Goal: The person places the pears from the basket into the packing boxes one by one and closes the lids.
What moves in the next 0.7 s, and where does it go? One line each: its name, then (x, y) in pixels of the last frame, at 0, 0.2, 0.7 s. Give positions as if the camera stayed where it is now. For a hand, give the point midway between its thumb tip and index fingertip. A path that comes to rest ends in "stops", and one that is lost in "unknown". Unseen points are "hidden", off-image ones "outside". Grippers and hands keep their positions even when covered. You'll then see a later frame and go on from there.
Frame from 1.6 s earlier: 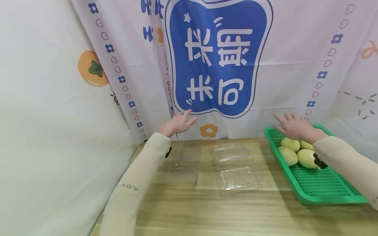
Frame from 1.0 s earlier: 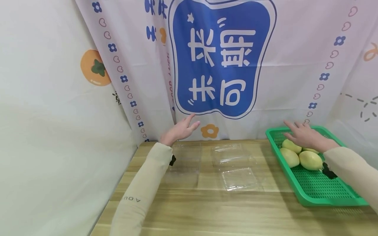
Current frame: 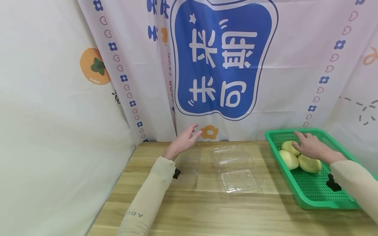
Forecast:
left hand: (195, 128) (195, 129) (199, 135)
right hand: (287, 137) (288, 140) (291, 146)

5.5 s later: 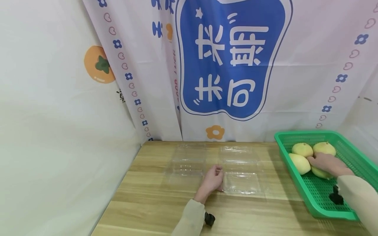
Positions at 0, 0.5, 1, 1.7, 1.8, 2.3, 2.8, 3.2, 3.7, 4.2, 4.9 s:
pale yellow pear: hidden hidden (326, 165) (323, 157) (323, 156) (322, 152) (315, 149) (310, 149) (303, 149) (295, 149) (283, 153)

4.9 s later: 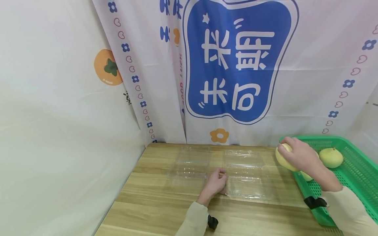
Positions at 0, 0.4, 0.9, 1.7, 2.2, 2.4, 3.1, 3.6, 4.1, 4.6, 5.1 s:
pale yellow pear: (288, 157) (283, 162) (274, 167) (264, 173) (263, 175) (263, 175) (257, 179) (253, 181) stops
right hand: (273, 145) (268, 149) (260, 154) (249, 161) (248, 164) (248, 164) (241, 170) (238, 173) (237, 175) (238, 175) (241, 172)

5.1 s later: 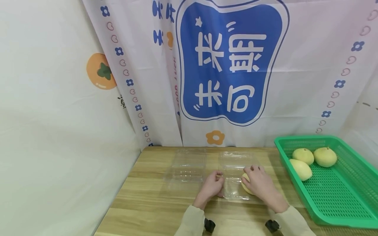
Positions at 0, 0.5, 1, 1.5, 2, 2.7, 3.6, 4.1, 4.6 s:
right hand: (238, 174) (241, 173) (246, 172) (249, 162) (255, 152) (267, 143) (279, 146) (282, 150) (283, 153)

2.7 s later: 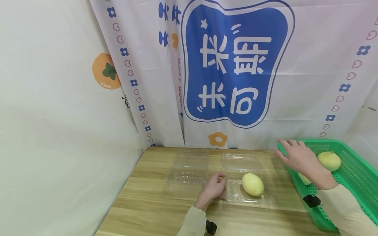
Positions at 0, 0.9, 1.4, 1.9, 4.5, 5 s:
right hand: (270, 146) (283, 149) (285, 153) (287, 156) unknown

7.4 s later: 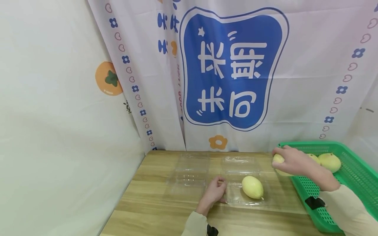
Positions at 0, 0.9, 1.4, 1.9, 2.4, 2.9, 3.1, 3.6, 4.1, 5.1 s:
pale yellow pear: (285, 165) (262, 175) (254, 179) (248, 182) (243, 186) (241, 189) (239, 190) stops
right hand: (267, 160) (246, 170) (238, 174) (233, 177) (226, 180) (223, 184) (222, 184) (222, 183) (222, 184) (231, 178)

